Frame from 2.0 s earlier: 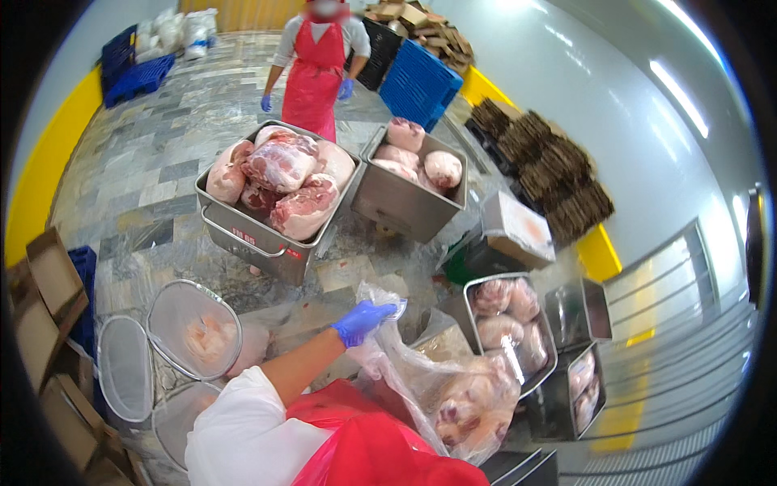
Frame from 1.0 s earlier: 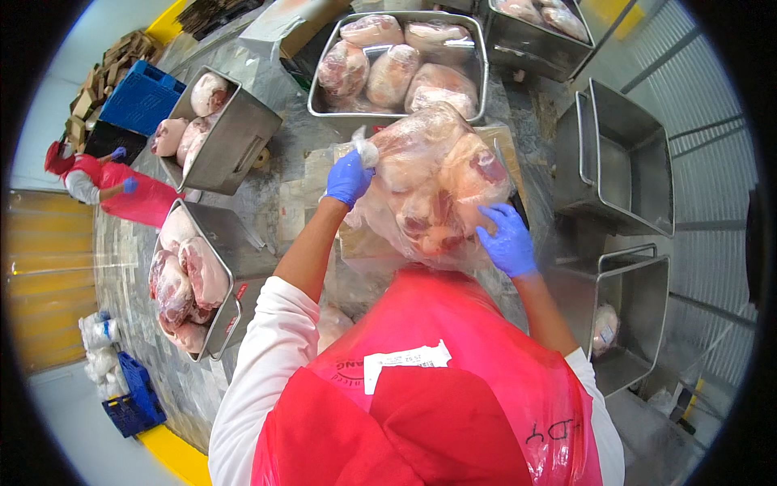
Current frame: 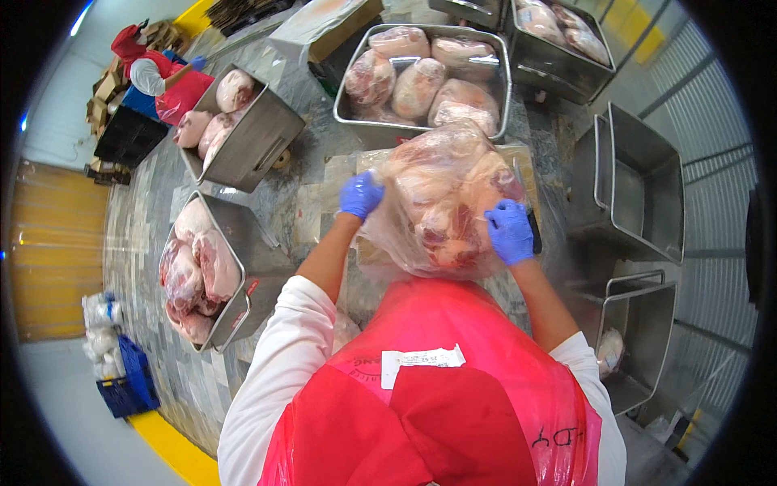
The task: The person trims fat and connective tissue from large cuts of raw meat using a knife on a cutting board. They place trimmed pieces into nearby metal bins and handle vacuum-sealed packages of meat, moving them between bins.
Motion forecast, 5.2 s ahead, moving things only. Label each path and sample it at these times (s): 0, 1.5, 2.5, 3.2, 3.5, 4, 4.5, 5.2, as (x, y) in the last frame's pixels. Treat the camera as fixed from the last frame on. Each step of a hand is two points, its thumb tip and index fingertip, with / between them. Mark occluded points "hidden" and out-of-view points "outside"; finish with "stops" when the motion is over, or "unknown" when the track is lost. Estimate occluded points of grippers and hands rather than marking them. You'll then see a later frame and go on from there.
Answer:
clear plastic meat bag: (425, 207) (415, 222) (355, 235) (396, 232) (396, 232) (417, 234) (413, 227) (416, 224)
left hand: (379, 180)/(368, 178) (369, 235)/(369, 232) (307, 212)/(319, 204) (405, 234)/(403, 224) (413, 249)/(416, 238) (390, 239)/(407, 242) (403, 240)/(409, 237) (398, 223)/(408, 221)
right hand: (494, 220)/(493, 218) (464, 123)/(464, 120) (373, 287)/(362, 213) (381, 272)/(373, 234) (390, 259)/(383, 237) (420, 221)/(408, 225) (416, 234)/(414, 234) (490, 189)/(509, 163)

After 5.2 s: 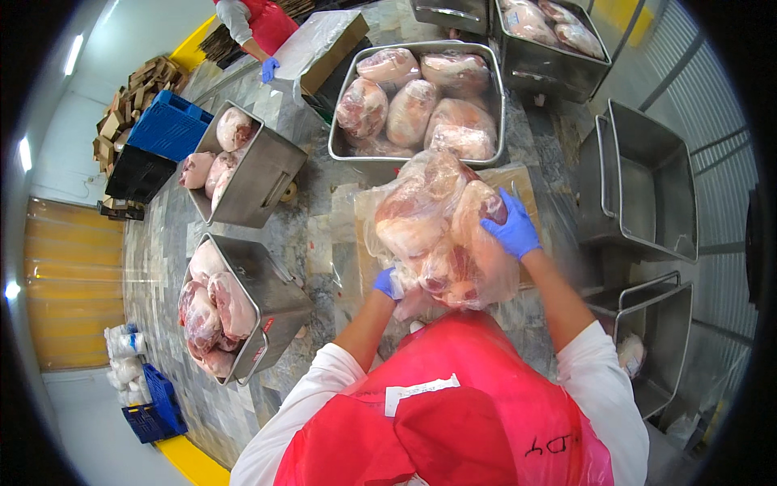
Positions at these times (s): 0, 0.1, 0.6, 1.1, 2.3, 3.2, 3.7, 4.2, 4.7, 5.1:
large raw pork leg: (443, 231) (446, 229) (445, 227) (440, 241) (440, 220) (434, 219) (427, 221) (439, 218) (436, 220) (434, 233)
clear plastic meat bag: (419, 258) (422, 254) (427, 256) (417, 270) (361, 320) (401, 279) (407, 288) (403, 281) (401, 289) (403, 300)
left hand: (401, 259)/(411, 256) (390, 254)/(402, 255) (404, 258)/(410, 255) (400, 290)/(401, 284) (286, 329)/(286, 337) (408, 292)/(385, 250) (386, 263)/(400, 269) (371, 255)/(381, 249) (383, 249)/(395, 252) (407, 291)/(405, 271)
right hand: (485, 221)/(504, 189) (485, 222)/(503, 188) (485, 223)/(502, 191) (481, 225)/(485, 214) (482, 207)/(487, 190) (387, 264)/(383, 272) (457, 237)/(481, 203) (475, 242)/(497, 208) (474, 243)/(492, 207) (479, 229)/(487, 216)

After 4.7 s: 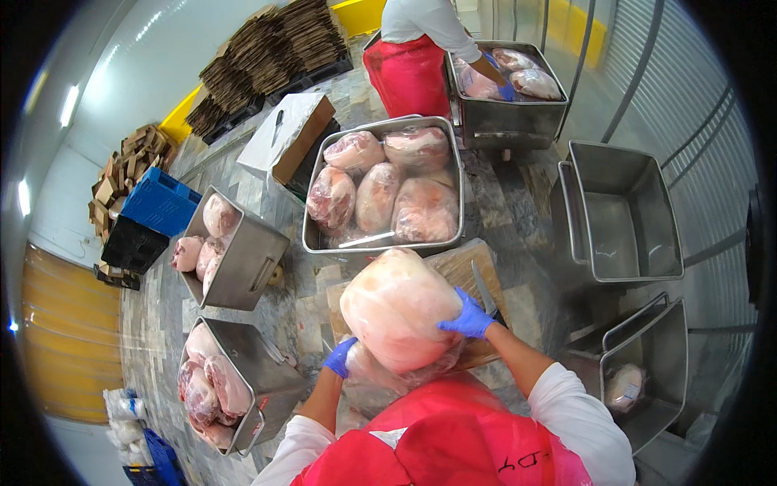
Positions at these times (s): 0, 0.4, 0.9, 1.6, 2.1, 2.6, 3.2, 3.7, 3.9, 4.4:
large raw pork leg: (401, 310) (399, 321) (389, 308) (393, 316) (403, 324) stops
clear plastic meat bag: (380, 369) (378, 383) (354, 355) (348, 382) (349, 374) (353, 369) (360, 371) (351, 360) (341, 362) (377, 333)
left hand: (359, 335)/(372, 336) (381, 375)/(377, 357) (347, 350)/(344, 346) (306, 429)/(314, 428) (277, 409)/(280, 410) (255, 393)/(257, 395) (265, 401)/(268, 403) (268, 399)/(271, 396) (282, 381)/(280, 370) (372, 329)/(356, 317)
right hand: (440, 325)/(458, 286) (442, 313)/(453, 296) (424, 290)/(422, 276) (422, 317)/(426, 283) (455, 322)/(457, 325) (493, 376)/(495, 376) (494, 381)/(496, 377) (461, 344)/(479, 310) (442, 334)/(450, 297) (441, 310)/(435, 283)

